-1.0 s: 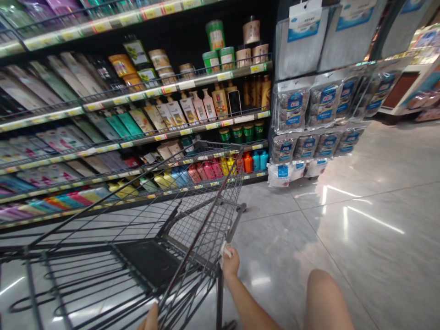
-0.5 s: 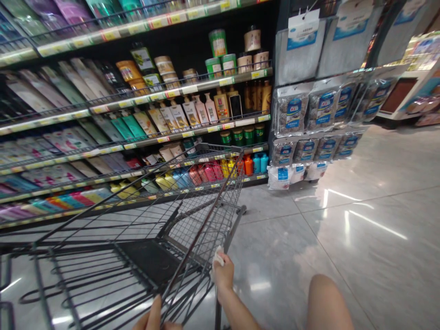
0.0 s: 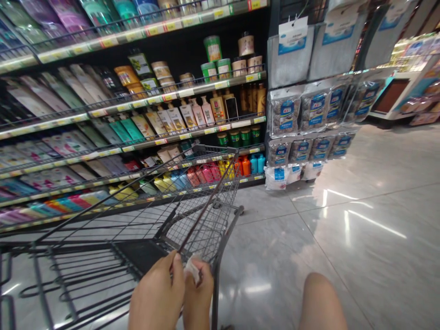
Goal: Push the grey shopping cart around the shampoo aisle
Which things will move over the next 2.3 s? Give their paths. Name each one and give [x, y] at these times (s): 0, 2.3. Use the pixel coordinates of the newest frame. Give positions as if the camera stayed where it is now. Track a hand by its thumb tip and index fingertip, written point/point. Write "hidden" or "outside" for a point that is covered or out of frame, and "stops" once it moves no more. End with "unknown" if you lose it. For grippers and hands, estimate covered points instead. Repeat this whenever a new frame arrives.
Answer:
left hand: [177, 258]/[180, 261] [184, 265]/[182, 252]

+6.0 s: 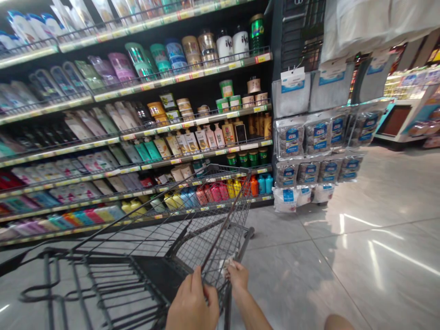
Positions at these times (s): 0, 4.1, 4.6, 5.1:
crumpled white wipe: [228, 268] hidden [212, 270] [202, 271]

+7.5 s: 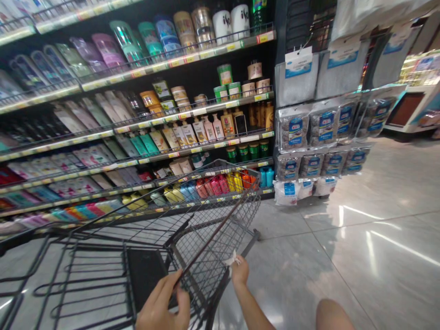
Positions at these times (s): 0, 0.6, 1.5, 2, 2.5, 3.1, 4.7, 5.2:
grey wire shopping cart: [157, 244] [155, 246] [152, 251] [154, 252] [158, 247] [162, 244] [165, 238] [163, 240]
crumpled white wipe: [232, 261] [226, 261] [220, 268] [213, 263] [220, 256] [226, 258] [236, 261] [235, 258]
left hand: [179, 287]/[183, 273] [180, 289]/[185, 272] [180, 290]/[185, 274] [181, 291]/[185, 275] [180, 293]/[186, 277] [182, 295]/[188, 276] [193, 274]/[193, 256] [201, 260]/[205, 249]
right hand: [232, 256]/[232, 258] [224, 254]/[224, 258] [217, 262]/[220, 261] [209, 262]/[210, 258] [220, 252]/[222, 249] [228, 256]/[227, 250] [237, 248]/[236, 255] [231, 257]/[231, 255]

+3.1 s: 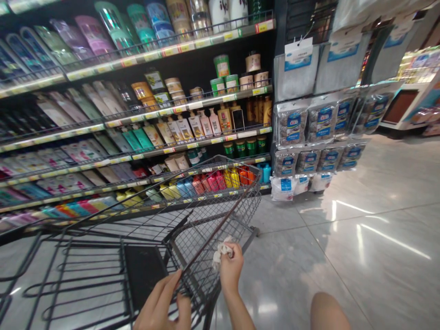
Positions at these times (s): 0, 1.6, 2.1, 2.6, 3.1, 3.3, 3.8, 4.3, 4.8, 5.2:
crumpled white wipe: [222, 253] [232, 255] [231, 253] [223, 252] [212, 249] [207, 247] [212, 246] [226, 246] [226, 244] [217, 239]
left hand: [177, 292]/[183, 273] [188, 271]/[188, 253] [196, 257]/[201, 245] [196, 258]/[203, 244] [198, 256]/[203, 244] [194, 250]/[203, 246] [195, 251]/[203, 245] [194, 251]/[201, 247] [199, 248]/[201, 245] [198, 247]/[201, 245]
right hand: [225, 251]/[223, 246] [233, 243]/[232, 250] [227, 252]/[227, 250] [223, 251]/[219, 250] [212, 255]/[210, 246] [208, 256]/[205, 247] [213, 248]/[215, 238] [231, 250]/[230, 242] [225, 248]/[226, 240] [216, 246]/[217, 234]

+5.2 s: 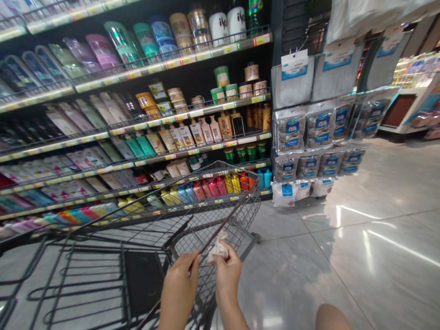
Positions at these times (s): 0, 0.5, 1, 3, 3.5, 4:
grey wire shopping cart: [155, 247] [159, 244] [164, 239] stops
crumpled white wipe: [218, 247] [213, 249] [222, 255] [238, 248] [235, 248] [231, 244]
left hand: [198, 256]/[201, 253] [200, 259]/[199, 254] [201, 260]/[199, 255] [210, 241]/[211, 236] stops
right hand: [217, 255]/[218, 242] [215, 258]/[211, 246] [226, 260]/[222, 248] [241, 236]/[239, 237] [234, 239]/[236, 241] [229, 240]/[230, 237]

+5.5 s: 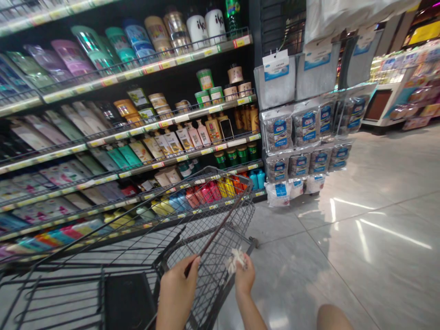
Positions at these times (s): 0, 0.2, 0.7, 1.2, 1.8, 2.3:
crumpled white wipe: [236, 260] [241, 256] [237, 253] [231, 249] [222, 246] [218, 243]
right hand: [238, 258]/[240, 254] [241, 255]/[244, 252] [236, 248]/[235, 247] [231, 248]/[231, 243] [219, 249]/[220, 238] [217, 255]/[213, 240]

